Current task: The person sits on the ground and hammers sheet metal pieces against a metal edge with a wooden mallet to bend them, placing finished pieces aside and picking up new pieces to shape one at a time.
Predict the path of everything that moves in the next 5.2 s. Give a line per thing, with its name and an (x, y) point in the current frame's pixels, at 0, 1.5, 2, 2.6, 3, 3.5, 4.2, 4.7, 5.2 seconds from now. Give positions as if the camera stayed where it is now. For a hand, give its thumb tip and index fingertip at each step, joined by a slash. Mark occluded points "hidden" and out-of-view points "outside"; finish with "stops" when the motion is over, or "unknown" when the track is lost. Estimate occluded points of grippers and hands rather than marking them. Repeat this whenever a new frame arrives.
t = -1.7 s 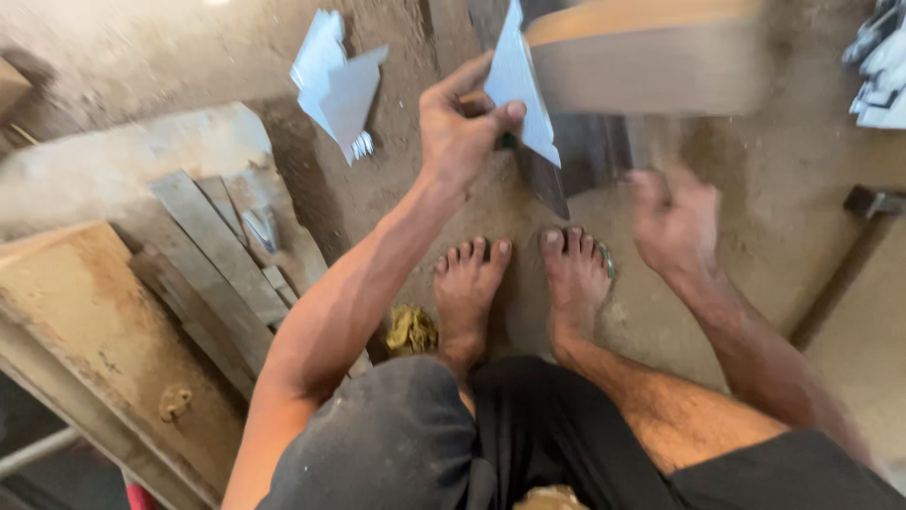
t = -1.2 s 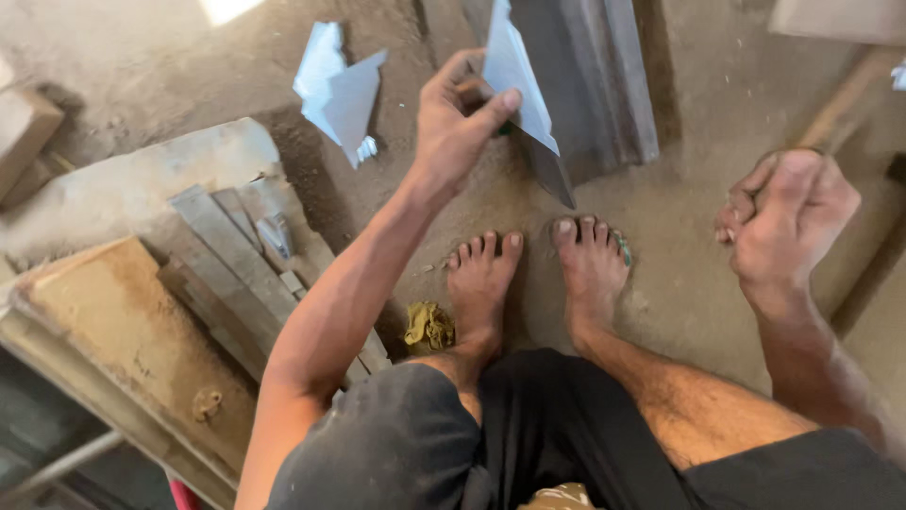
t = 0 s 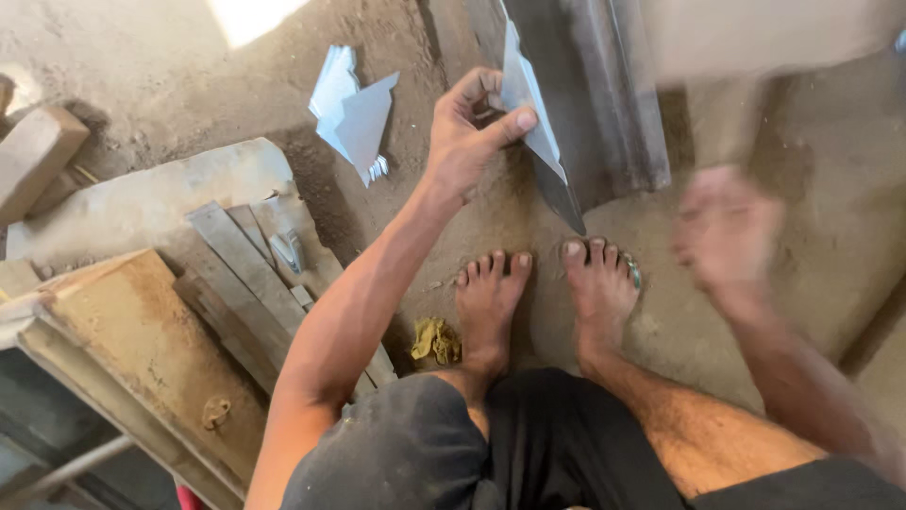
wooden mallet: (757, 42) hidden (654, 130) (755, 154) (856, 178) (794, 59) (745, 108) (724, 97) (720, 97)
triangular sheet metal piece: (529, 99) (532, 120) (532, 131) (526, 106) (523, 106) (519, 117) (457, 183) (431, 209) (431, 209)
small stack of triangular sheet metal pieces: (362, 123) (362, 123) (362, 123) (362, 123) (362, 123) (362, 123) (362, 123) (364, 95) (338, 93)
left hand: (532, 122)/(519, 101) (538, 125)/(502, 89) (537, 116)/(503, 90) (542, 127)/(501, 77) (541, 123)/(500, 75) (543, 119)/(506, 75) (478, 200)/(453, 151) (376, 122)/(341, 81) (367, 110)/(319, 76)
right hand: (737, 183)/(724, 213) (815, 200)/(794, 222) (818, 202)/(794, 236) outside/(852, 270) (842, 190)/(787, 218) (751, 190)/(724, 224) (716, 213)/(732, 225) (700, 118)/(727, 84) (688, 82)/(713, 50)

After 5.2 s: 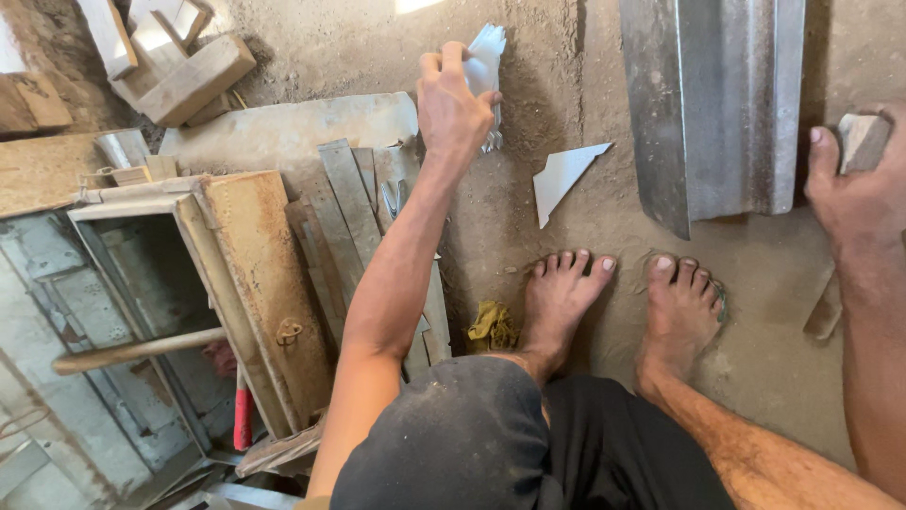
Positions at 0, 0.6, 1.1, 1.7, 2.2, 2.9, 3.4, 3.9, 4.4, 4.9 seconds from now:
wooden mallet: (862, 146) (865, 146) outside outside outside outside outside outside outside outside
small stack of triangular sheet metal pieces: (481, 71) (472, 61) (669, 192) (640, 94) (649, 108) (643, 106) (628, 89) (665, 106) (670, 99) (669, 95)
left hand: (496, 95)/(465, 55) (478, 68)/(457, 24) (642, 263)/(673, 165) (655, 127)/(611, 57) (642, 144)/(630, 76) (625, 144)/(619, 84) (602, 104)/(602, 42) (655, 112)/(645, 48) stops
right hand: (828, 126)/(865, 99) (819, 148)/(854, 121) (662, 226)/(695, 143) (641, 201)/(690, 108) (645, 193)/(661, 123) (643, 194)/(664, 132) (805, 267)/(905, 257) (811, 299)/(805, 294) outside (876, 214)/(805, 237)

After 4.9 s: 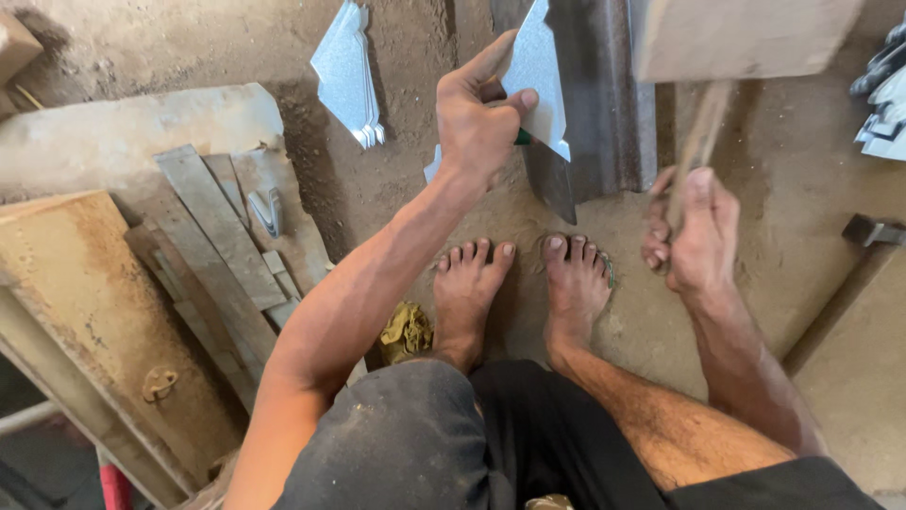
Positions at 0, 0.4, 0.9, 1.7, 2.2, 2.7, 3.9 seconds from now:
wooden mallet: (736, 42) (786, 133) (852, 250) (693, 90) (793, 75) (648, 95) (823, 217)
left hand: (530, 96)/(515, 34) (533, 96)/(522, 32) (532, 97)/(517, 37) (529, 101)/(522, 48) (529, 92)/(526, 58) (534, 97)/(522, 74) (535, 96)/(522, 76)
right hand: (717, 182)/(666, 206) (882, 277)/(835, 264) (795, 216)/(755, 223) (719, 197)/(693, 224) (720, 201)/(699, 237) (718, 211)/(684, 238) (797, 207)/(746, 225)

